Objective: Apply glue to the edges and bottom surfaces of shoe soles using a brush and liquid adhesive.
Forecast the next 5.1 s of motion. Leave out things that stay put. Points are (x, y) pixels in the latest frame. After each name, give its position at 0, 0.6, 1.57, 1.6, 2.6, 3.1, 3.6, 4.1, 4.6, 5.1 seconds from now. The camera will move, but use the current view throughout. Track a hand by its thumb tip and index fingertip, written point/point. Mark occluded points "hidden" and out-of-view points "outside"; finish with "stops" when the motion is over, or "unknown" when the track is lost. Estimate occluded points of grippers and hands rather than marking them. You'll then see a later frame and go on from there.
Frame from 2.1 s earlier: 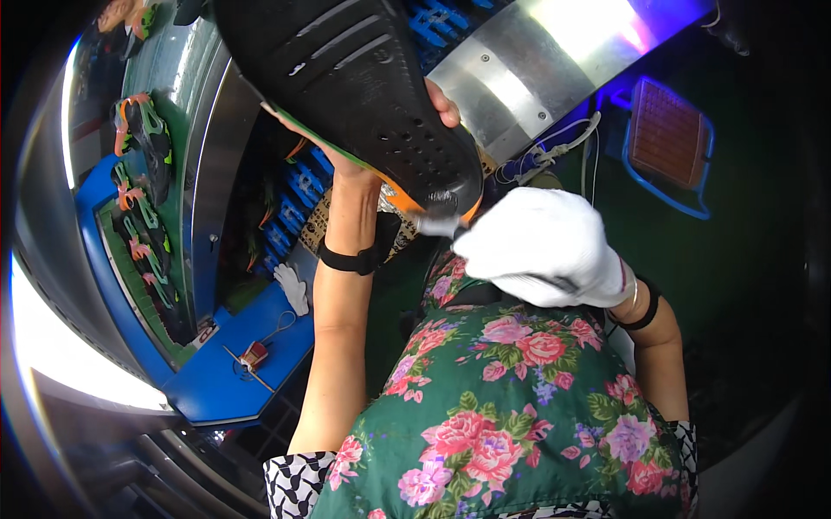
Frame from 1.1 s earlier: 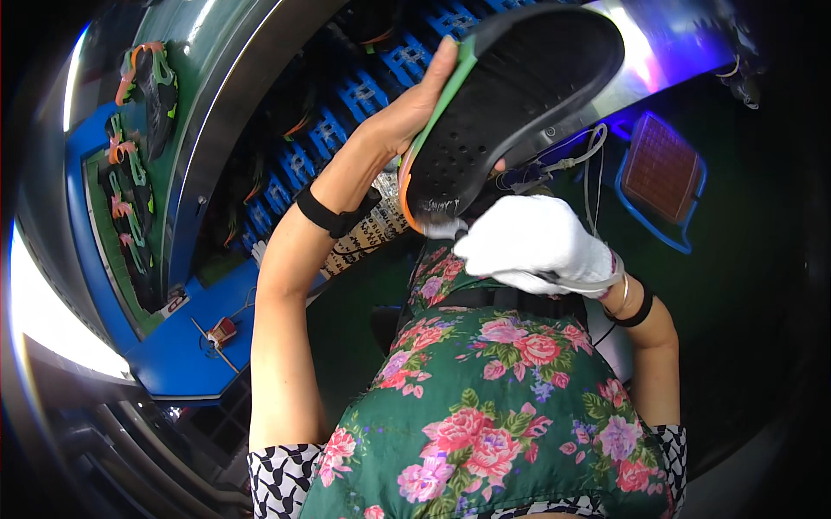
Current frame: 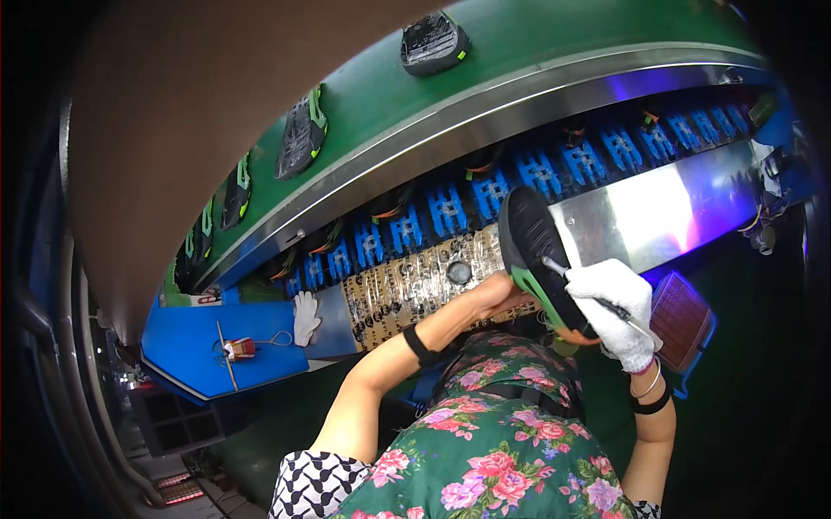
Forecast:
black shoe sole with orange and green trim: (543, 263) (532, 252) (538, 224) (538, 227) (520, 197) (508, 189) (514, 191) (545, 196) (581, 219) (611, 231)
glue brush with feed tube: (569, 274) (564, 274) (559, 235) (551, 242) (537, 278) (555, 276) (551, 313) (567, 290) (569, 295) (569, 307)
left hand: (534, 265)/(550, 270) (482, 258)/(549, 268) (508, 248)/(568, 262) (515, 245)/(572, 263) (480, 201)/(569, 200) (471, 192)/(555, 186) (466, 194)/(551, 175) (492, 190)/(582, 206) (531, 177)/(602, 217) (573, 199)/(592, 217)
right hand: (583, 296)/(577, 285) (572, 318)/(570, 300) (559, 295)/(558, 262) (556, 298)/(555, 265) (546, 315)/(542, 299) (557, 322)/(557, 312) (569, 339)/(573, 330) (578, 325)/(581, 317) (577, 338)/(571, 324) (580, 353)/(572, 337)

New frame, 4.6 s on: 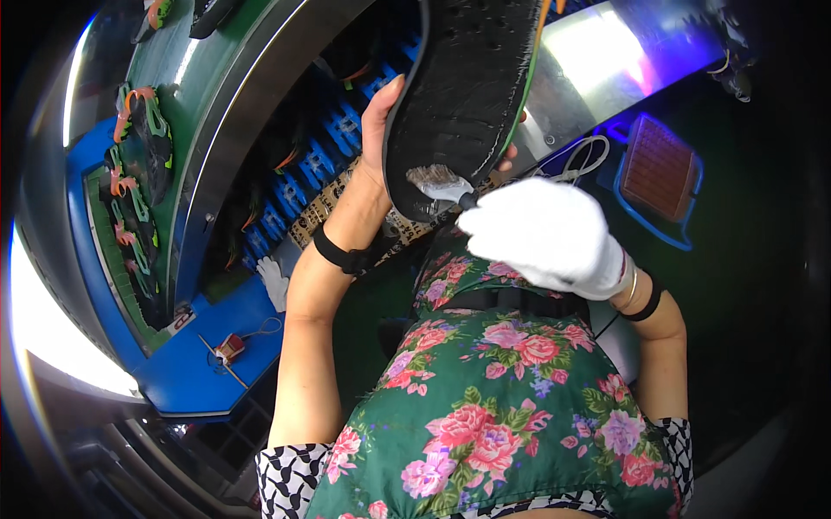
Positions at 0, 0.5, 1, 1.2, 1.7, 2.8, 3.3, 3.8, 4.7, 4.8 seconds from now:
black shoe sole with orange and green trim: (465, 91) (513, 93) (511, 88) (482, 80) (468, 65) (398, 60) outside hidden hidden hidden
glue brush with feed tube: (467, 200) (476, 212) (481, 188) (468, 211) (481, 211) (617, 160) (612, 149) (610, 125) (617, 108) (624, 109)
left hand: (373, 67)/(498, 79) (445, 70)/(483, 82) (447, 78)/(484, 93) (423, 61)/(494, 81) (397, 60)/(495, 66) (330, 100)/(429, 68) (199, 7)/outside unknown
right hand: (498, 251)/(477, 241) (509, 265)/(487, 252) (513, 231)/(496, 224) (512, 245)/(500, 235) (510, 221)/(514, 215) (639, 172)/(646, 164) (631, 165)/(641, 154) (624, 140)/(633, 129) (631, 124)/(632, 113) (638, 124)/(637, 112)

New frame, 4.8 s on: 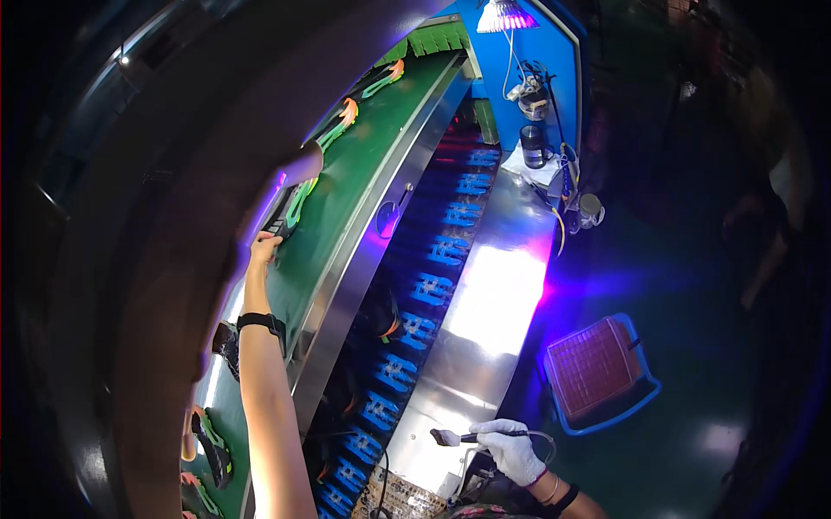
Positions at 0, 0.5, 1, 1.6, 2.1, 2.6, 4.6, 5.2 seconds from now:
black shoe sole with orange and green trim: (293, 208) (271, 287) (388, 518) outside outside (358, 503) outside outside
glue brush with feed tube: (467, 439) (457, 442) (390, 492) (357, 515) (315, 508) outside outside outside
left hand: (280, 243)/(272, 240) (211, 312)/(192, 294) (336, 466)/(352, 461) (324, 517)/(379, 503) outside/(357, 497) outside/(373, 500) outside outside
right hand: (483, 438)/(478, 431) (471, 446)/(467, 438) (411, 497)/(403, 485) outside/(364, 512) outside outside outside outside

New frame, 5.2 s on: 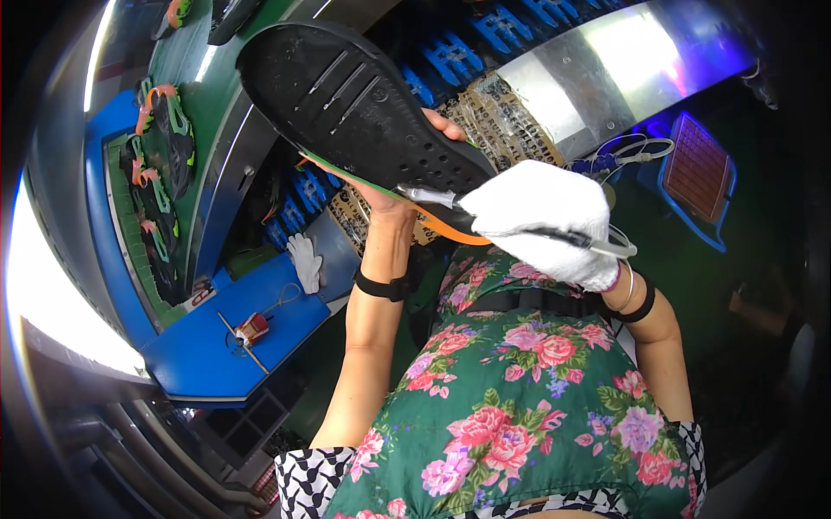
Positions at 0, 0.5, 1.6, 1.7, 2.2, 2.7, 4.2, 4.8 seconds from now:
black shoe sole with orange and green trim: (370, 127) (361, 119) (350, 112) (351, 110) (367, 99) (365, 102) (386, 86) (417, 92)
glue brush with feed tube: (460, 201) (466, 209) (475, 210) (483, 203) (480, 210) (489, 207) (493, 206) (497, 191)
left hand: (307, 162)/(421, 117) (313, 145)/(418, 111) (292, 149)/(412, 100) (302, 149)/(417, 100) (305, 140)/(429, 93) (308, 143)/(429, 97) (324, 107)/(446, 89) (318, 84)/(456, 69)
right hand: (493, 238)/(483, 223) (497, 232)/(490, 220) (505, 242)/(504, 234) (509, 240)/(505, 232) (503, 255)/(488, 245) (516, 245)/(514, 237) (520, 239)/(516, 233) (520, 237)/(514, 227)

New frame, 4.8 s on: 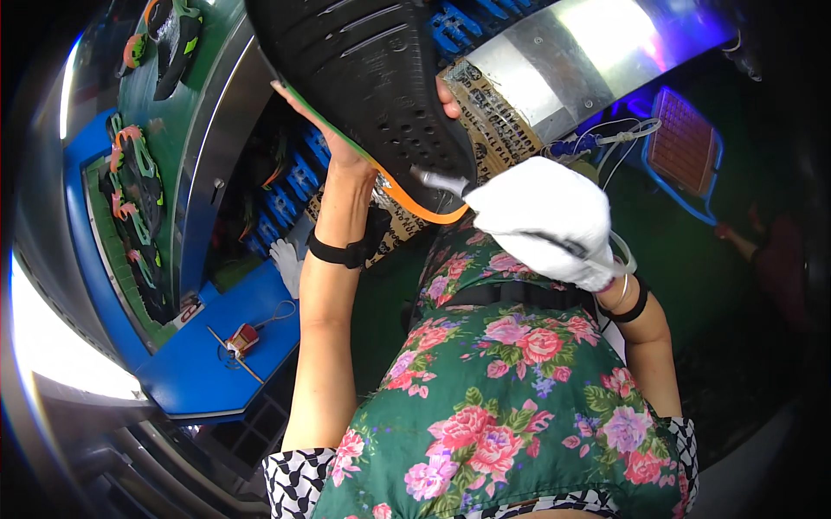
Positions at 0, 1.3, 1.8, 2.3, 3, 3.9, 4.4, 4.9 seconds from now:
black shoe sole with orange and green trim: (377, 91) (476, 117) (455, 123) (440, 117) (450, 113) (423, 101) (390, 72) (359, 71)
glue brush with feed tube: (467, 189) (453, 226) (508, 119) (499, 140) (461, 98) (410, 94) (416, 119) (430, 142)
left hand: (273, 95)/(417, 62) (442, 50)/(491, 90) (423, 84)/(478, 106) (444, 105)/(484, 110) (386, 129)/(457, 99) (381, 125)/(459, 96) (356, 94)/(439, 47) (323, 95)/(406, 22)
right hand: (496, 237)/(488, 227) (493, 249)/(474, 250) (524, 131)/(518, 119) (512, 166)/(499, 150) (507, 158)/(483, 133) (464, 161)/(434, 125) (449, 177)/(420, 152) (476, 186)/(459, 171)

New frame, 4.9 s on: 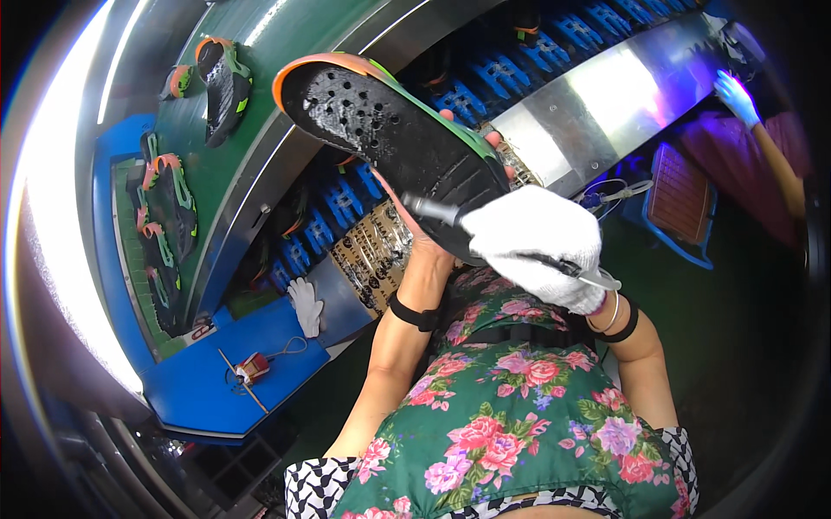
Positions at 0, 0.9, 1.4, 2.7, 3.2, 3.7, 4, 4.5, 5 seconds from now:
black shoe sole with orange and green trim: (400, 149) (402, 142) (438, 148) (505, 137) (473, 141) (473, 156) (463, 149) (463, 143) (470, 150)
glue brush with feed tube: (461, 217) (464, 263) (467, 232) (476, 246) (496, 196) (492, 189) (490, 175) (512, 121) (493, 190)
left hand: (367, 165)/(441, 110) (355, 159)/(442, 111) (366, 152)/(476, 141) (432, 139)/(462, 141) (420, 133)/(475, 125) (424, 158)/(471, 147) (418, 151)/(470, 142) (409, 148)/(485, 145) (418, 153)/(470, 143)
right hand: (493, 252)/(483, 240) (495, 268)/(491, 263) (495, 264)/(485, 258) (508, 279)/(485, 274) (526, 216)/(516, 209) (507, 235)/(489, 226) (518, 217)/(494, 208) (549, 172)/(535, 147) (516, 245)/(494, 233)

